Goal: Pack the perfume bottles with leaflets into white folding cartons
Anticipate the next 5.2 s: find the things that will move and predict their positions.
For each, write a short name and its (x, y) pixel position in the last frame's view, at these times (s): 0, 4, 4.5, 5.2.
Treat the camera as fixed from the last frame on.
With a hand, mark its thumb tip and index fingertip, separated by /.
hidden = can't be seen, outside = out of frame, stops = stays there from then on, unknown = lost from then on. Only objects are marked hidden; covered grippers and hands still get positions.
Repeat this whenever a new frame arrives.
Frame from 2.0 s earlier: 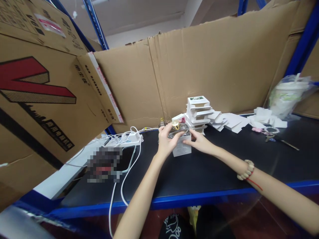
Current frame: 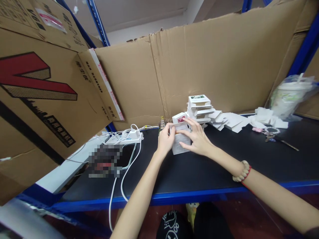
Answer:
right hand: (179, 143)/(175, 133) (184, 148)/(182, 141) (184, 148)/(182, 141) (182, 135)/(184, 119)

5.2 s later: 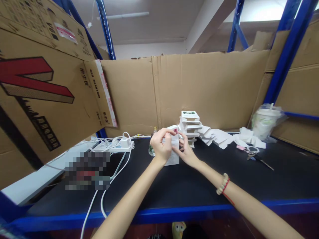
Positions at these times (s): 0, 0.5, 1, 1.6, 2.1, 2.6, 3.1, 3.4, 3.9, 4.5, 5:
white folding carton with yellowish picture: (172, 151) (174, 148) (174, 147) (175, 148) (175, 149) (176, 149) (176, 149) (176, 149) (177, 149) (176, 149) (179, 148)
left hand: (168, 133)/(176, 137) (162, 135)/(164, 134) (168, 139)/(169, 135) (168, 140)/(172, 140) (171, 142)/(173, 140) (173, 142)/(172, 143) (170, 142)/(171, 142) (171, 143)/(171, 143) (171, 144)/(174, 141) (171, 142)/(174, 138) (163, 140)/(165, 136)
right hand: (172, 147)/(175, 132) (176, 145)/(173, 140) (177, 144)/(175, 134) (179, 142)/(177, 142) (179, 143)/(176, 140) (179, 141)/(176, 135) (180, 138)/(176, 138) (180, 138)/(176, 138) (180, 138)/(175, 137) (177, 143)/(176, 140) (179, 150)/(180, 135)

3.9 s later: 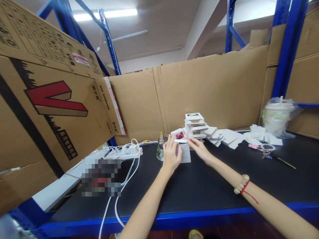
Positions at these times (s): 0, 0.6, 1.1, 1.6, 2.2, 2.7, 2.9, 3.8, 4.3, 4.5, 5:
white folding carton with yellowish picture: (184, 151) (184, 152) (187, 150) (184, 150) (181, 144) (180, 141) stops
left hand: (178, 147)/(180, 144) (178, 145)/(180, 141) (169, 144)/(171, 140) (187, 153)/(181, 141) (176, 155)/(177, 138) (185, 156)/(190, 157) (186, 156)/(191, 157) (184, 155)/(189, 154) (186, 156)/(189, 160) stops
right hand: (186, 140)/(181, 140) (184, 146)/(182, 143) (187, 153)/(186, 137) (182, 157)/(184, 137) (184, 162)/(178, 148) (188, 163)/(181, 160) (189, 164)/(181, 160) (204, 135)/(201, 137) (218, 137)/(214, 133) (216, 139)/(210, 136) (210, 143)/(203, 138)

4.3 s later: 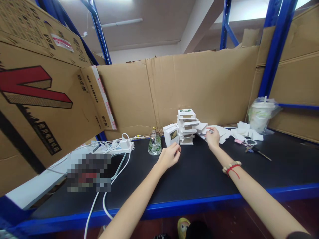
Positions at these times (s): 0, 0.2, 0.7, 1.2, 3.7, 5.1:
white folded cardboard insert: hidden hidden hidden (206, 128) (219, 123) (180, 143)
right hand: (208, 133)/(205, 128) (206, 135)/(201, 132) (200, 138)/(194, 134) (202, 133)/(197, 127) (207, 130)/(212, 121) (191, 130)/(190, 127)

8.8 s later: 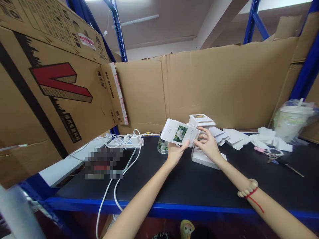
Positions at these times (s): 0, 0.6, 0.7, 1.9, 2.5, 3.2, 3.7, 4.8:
right hand: (193, 140)/(196, 129) (194, 140)/(192, 126) (194, 140)/(192, 126) (193, 134)/(194, 133) (194, 133)/(196, 133) (193, 133)/(197, 131) (195, 133)/(197, 130) (192, 139)/(192, 127)

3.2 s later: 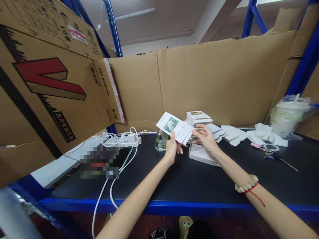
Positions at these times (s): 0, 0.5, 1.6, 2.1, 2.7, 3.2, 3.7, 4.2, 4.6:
white folded cardboard insert: (203, 155) (203, 155) (203, 155) (203, 155) (203, 155) (203, 155) (200, 154) (196, 150) (194, 148)
white folding carton with green floral picture: (176, 128) (177, 129) (178, 132) (179, 128) (185, 133) (174, 130) (179, 140) stops
left hand: (173, 128)/(185, 141) (179, 129)/(189, 145) (185, 133)/(194, 147) (180, 130)/(186, 143) (184, 132)/(183, 138) (173, 127)/(169, 128) (180, 136)/(171, 125) (184, 141)/(188, 139) (178, 138)/(186, 136)
right hand: (190, 130)/(194, 128) (192, 129)/(194, 127) (189, 136)/(189, 124) (192, 129)/(190, 128) (194, 130)/(187, 134) (189, 141)/(189, 142) (189, 156)/(186, 143) (184, 148)/(183, 134) (183, 145)/(186, 132)

